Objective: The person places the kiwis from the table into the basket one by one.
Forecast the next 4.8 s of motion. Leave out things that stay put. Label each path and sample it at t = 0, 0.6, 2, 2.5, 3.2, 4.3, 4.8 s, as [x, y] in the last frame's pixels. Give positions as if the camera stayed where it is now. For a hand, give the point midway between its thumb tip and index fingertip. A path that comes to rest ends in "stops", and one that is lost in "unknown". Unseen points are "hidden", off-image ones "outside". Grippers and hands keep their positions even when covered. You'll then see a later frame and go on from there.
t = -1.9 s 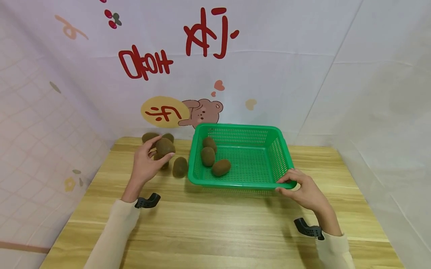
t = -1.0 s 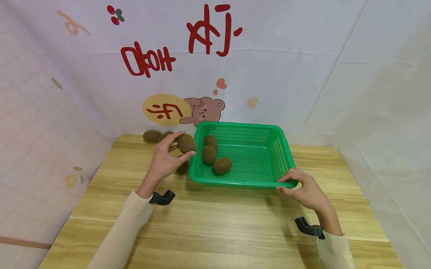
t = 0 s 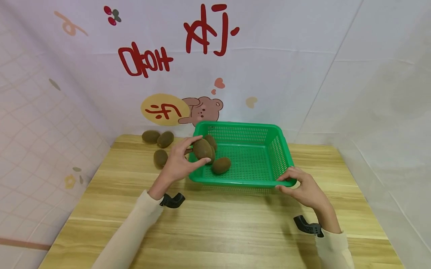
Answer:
brown kiwi: [203, 150] [225, 173] stops
brown kiwi: [160, 158] [160, 158] [160, 158] [160, 158] [160, 159] [165, 155] [170, 153]
left hand: [206, 149] [202, 147] [168, 145] [164, 151] [162, 156] [166, 153] [171, 150]

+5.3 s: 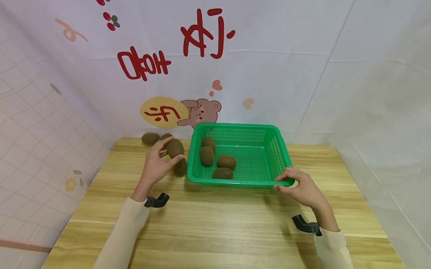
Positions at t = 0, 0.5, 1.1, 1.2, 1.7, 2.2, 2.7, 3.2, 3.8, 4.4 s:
brown kiwi: [175, 149] [184, 147] [196, 151] [198, 151] [204, 153] [207, 171] stops
left hand: [178, 147] [187, 146] [200, 150] [202, 150] [209, 152] [203, 150] [194, 145] [186, 146] [177, 149] [178, 155]

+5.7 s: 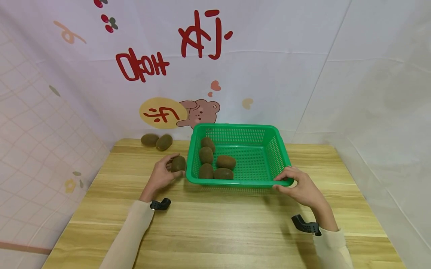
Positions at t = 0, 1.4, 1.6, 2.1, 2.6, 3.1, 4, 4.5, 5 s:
brown kiwi: [178, 164] [175, 152] [176, 150] [181, 145] [190, 139] [198, 136] [211, 133] [237, 152] [237, 152]
left hand: [181, 164] [179, 150] [180, 148] [184, 143] [193, 137] [201, 133] [216, 130] [213, 130] [204, 129]

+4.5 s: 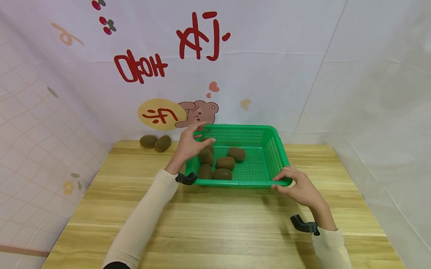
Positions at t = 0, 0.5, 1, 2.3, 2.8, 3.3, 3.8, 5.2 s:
brown kiwi: [162, 143] [162, 143] [162, 143] [162, 143] [163, 144] [164, 145] [165, 146] [172, 136]
left hand: [212, 131] [203, 129] [187, 131] [166, 139] [168, 144] [164, 144] [163, 145] [171, 136]

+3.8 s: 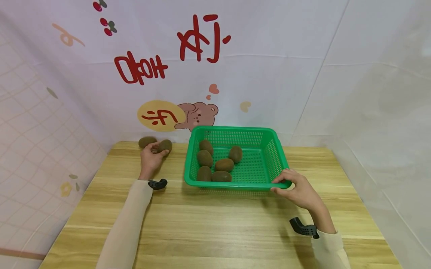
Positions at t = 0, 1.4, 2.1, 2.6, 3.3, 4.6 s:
brown kiwi: [164, 147] [172, 137] [184, 132] [197, 131] [209, 137] [243, 173]
left hand: [162, 147] [170, 138] [183, 133] [196, 131] [207, 133] [174, 130]

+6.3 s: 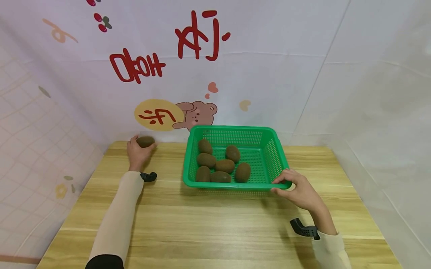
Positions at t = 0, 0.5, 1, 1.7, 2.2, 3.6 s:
brown kiwi: [145, 141] [145, 142] [146, 142] [154, 138] [162, 136] [191, 131]
left hand: [145, 140] [144, 141] [146, 140] [154, 136] [163, 135] [193, 131]

